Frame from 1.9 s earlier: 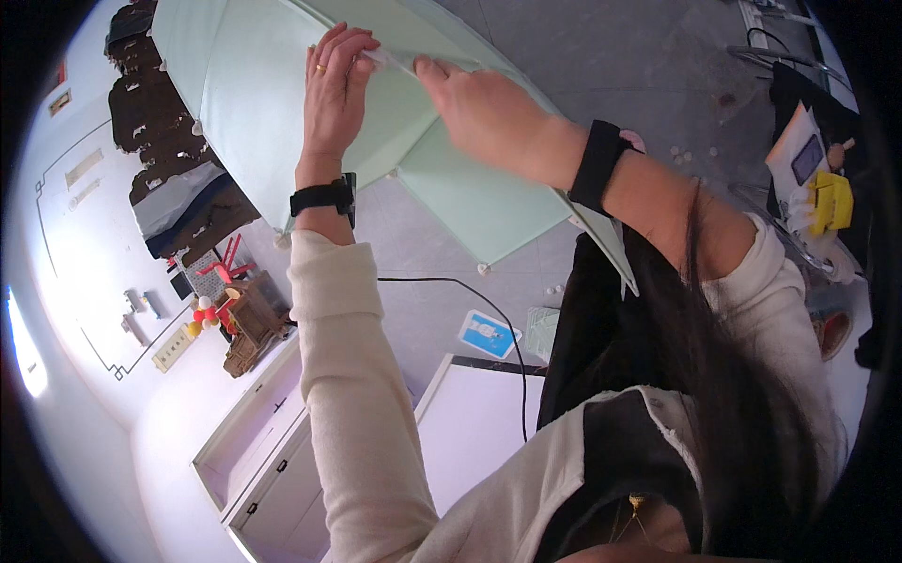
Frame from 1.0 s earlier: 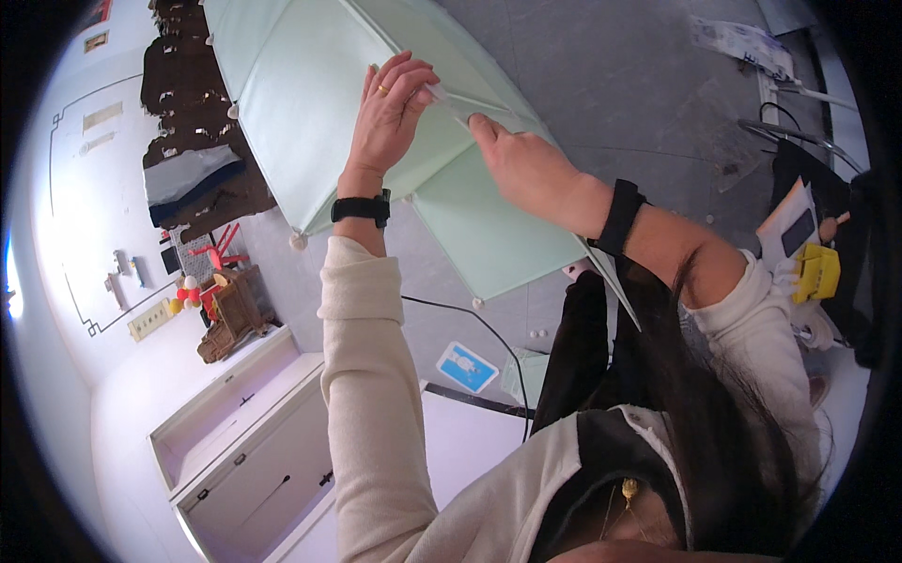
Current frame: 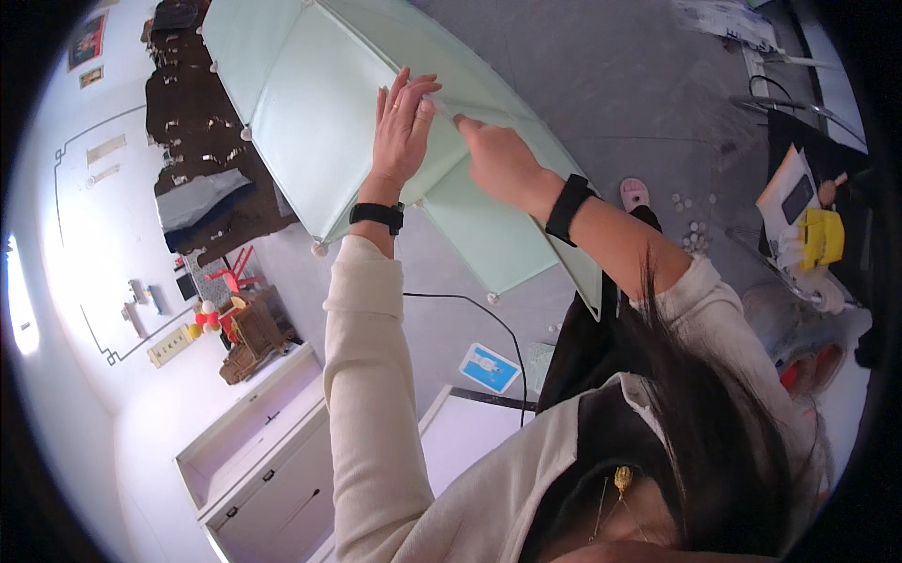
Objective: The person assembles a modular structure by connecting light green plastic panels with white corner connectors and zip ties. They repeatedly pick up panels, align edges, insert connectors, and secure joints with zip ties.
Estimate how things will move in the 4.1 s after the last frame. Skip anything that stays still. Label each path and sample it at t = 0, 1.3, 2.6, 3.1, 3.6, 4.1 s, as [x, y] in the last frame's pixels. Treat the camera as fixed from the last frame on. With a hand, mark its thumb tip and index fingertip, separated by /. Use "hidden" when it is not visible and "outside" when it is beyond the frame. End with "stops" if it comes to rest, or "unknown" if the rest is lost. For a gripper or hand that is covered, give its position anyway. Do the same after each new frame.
light green modular cube structure: [359, 120] [421, 116] [412, 144] [404, 163] stops
left hand: [429, 102]/[438, 87] [480, 69]/[492, 65] [423, 107]/[409, 83] [406, 65]/[412, 79] [422, 85]/[424, 85] [410, 84]/[414, 85]
right hand: [474, 152]/[469, 132] [548, 304]/[554, 280] [603, 233]/[594, 237] [606, 228]/[589, 227] [601, 230]/[590, 228] [596, 231]/[585, 229]

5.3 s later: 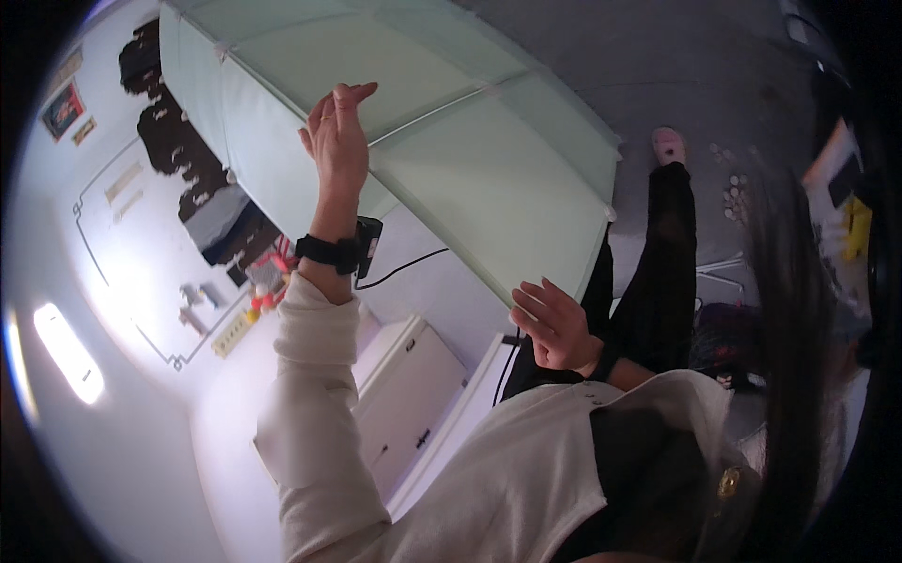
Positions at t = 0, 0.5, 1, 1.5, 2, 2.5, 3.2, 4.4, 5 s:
light green modular cube structure: [395, 127] [391, 97] [435, 79] stops
light green plastic panel: hidden hidden [626, 333] [626, 333] [626, 333] [626, 338] [587, 403] [520, 327] [515, 324]
left hand: [338, 89]/[369, 86] [325, 72]/[319, 54] [555, 365]/[570, 362] [530, 330]/[531, 322] [463, 274]/[459, 269] [477, 291]/[475, 286] [461, 312]/[463, 304] [518, 295]/[524, 301] [519, 287]/[522, 290]
right hand: [533, 327]/[512, 309] [617, 335]/[641, 323] [584, 352]/[583, 348] [569, 346]/[566, 342] [584, 308]/[584, 308] [592, 333]/[591, 333] [579, 404]/[584, 399] [498, 377]/[513, 370] [484, 363]/[498, 358]

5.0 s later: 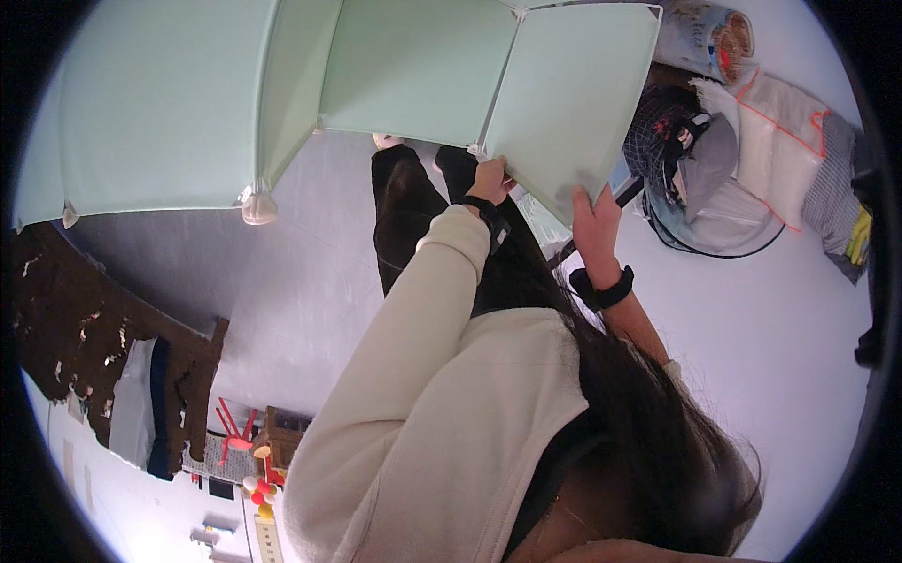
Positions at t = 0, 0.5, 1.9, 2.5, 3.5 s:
left hand: [504, 154]/[509, 157] [499, 157]/[504, 159] [483, 151]/[487, 149] [508, 210]/[520, 200] [510, 198]/[492, 190]
right hand: [581, 187]/[585, 174] [573, 186]/[577, 173] [615, 114]/[628, 95] outside outside

